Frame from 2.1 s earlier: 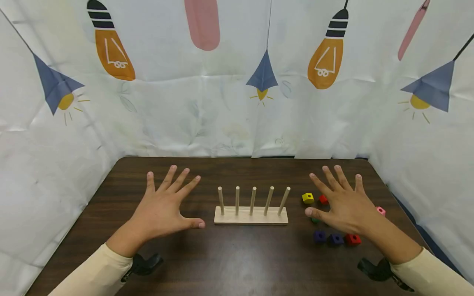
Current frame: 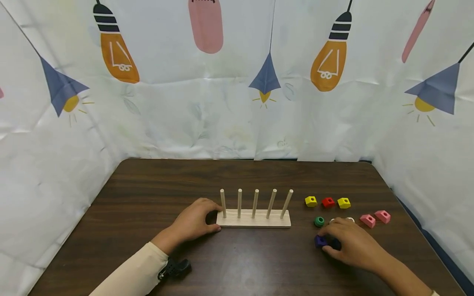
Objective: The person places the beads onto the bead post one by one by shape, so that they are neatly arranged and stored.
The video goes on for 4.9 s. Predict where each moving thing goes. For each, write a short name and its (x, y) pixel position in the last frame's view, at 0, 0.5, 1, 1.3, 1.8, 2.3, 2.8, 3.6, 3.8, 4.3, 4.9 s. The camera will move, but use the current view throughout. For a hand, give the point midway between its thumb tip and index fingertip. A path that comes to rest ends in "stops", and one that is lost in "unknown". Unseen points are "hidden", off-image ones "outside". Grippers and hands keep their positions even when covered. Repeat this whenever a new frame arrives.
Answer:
purple cube bead: (321, 241) (313, 218) (308, 198) (307, 190) (298, 185) (286, 184) (274, 184) (255, 187) (251, 188) (240, 187) (227, 188)
right hand: (315, 247) (308, 223) (304, 202) (303, 193) (294, 188) (281, 187) (269, 187) (249, 190) (245, 191) (233, 191) (219, 191)

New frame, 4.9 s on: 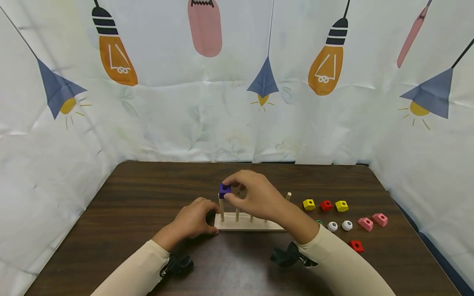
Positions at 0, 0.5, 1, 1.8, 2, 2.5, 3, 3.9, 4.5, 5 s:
purple cube bead: (225, 191) (220, 191) (219, 193) (221, 204) (221, 209) (223, 218) stops
right hand: (217, 194) (211, 194) (210, 194) (220, 194) (221, 198) (220, 207) (223, 213) (274, 233) (306, 236) (319, 245)

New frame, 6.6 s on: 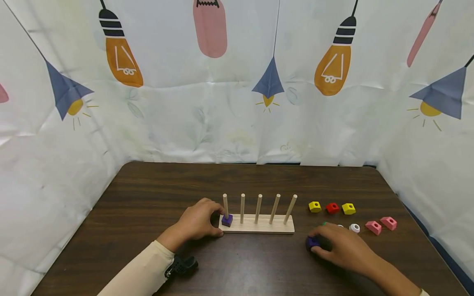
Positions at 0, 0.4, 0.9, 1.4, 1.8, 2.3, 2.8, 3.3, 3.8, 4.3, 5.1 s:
purple cube bead: (313, 243) (310, 228) (310, 206) (307, 197) (302, 192) (290, 190) (281, 190) (271, 190) (261, 190) (250, 191) (235, 193)
right hand: (306, 247) (302, 232) (304, 211) (301, 201) (295, 197) (283, 194) (273, 193) (262, 193) (251, 193) (241, 193) (225, 195)

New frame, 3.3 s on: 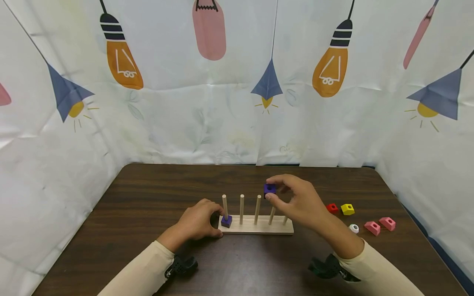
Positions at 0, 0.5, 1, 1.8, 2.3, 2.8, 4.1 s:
purple cube bead: (270, 190) (260, 191) (249, 191) (234, 193) (227, 192) (224, 194) (226, 215)
right hand: (261, 193) (250, 194) (240, 193) (224, 195) (217, 192) (213, 193) (222, 206)

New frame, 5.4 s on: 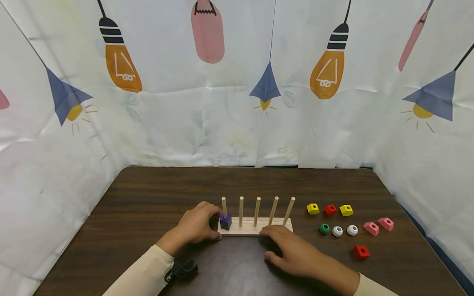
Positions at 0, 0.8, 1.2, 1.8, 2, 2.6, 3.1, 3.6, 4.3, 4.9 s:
red cube bead: (361, 252) (361, 252) (361, 252) (361, 252) (360, 252) (340, 241) (327, 221) (315, 209) (307, 196) (293, 196)
right hand: (257, 246) (314, 242) (341, 248) (353, 257) (351, 257) (332, 247) (321, 227) (309, 213) (302, 201) (287, 200)

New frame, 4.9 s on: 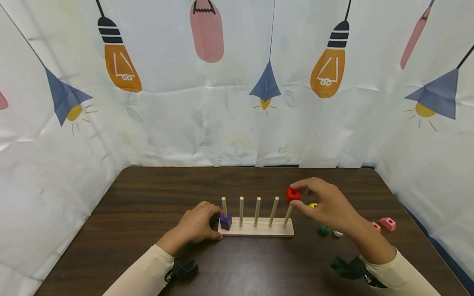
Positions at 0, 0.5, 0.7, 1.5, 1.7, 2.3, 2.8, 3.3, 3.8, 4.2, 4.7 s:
red cube bead: (293, 196) (282, 196) (277, 195) (261, 196) (257, 196) (245, 195) (234, 194) (227, 193) (223, 197) (223, 201) (224, 209)
right hand: (287, 200) (274, 201) (270, 201) (253, 201) (249, 200) (236, 199) (225, 198) (217, 196) (212, 198) (218, 196) (224, 199)

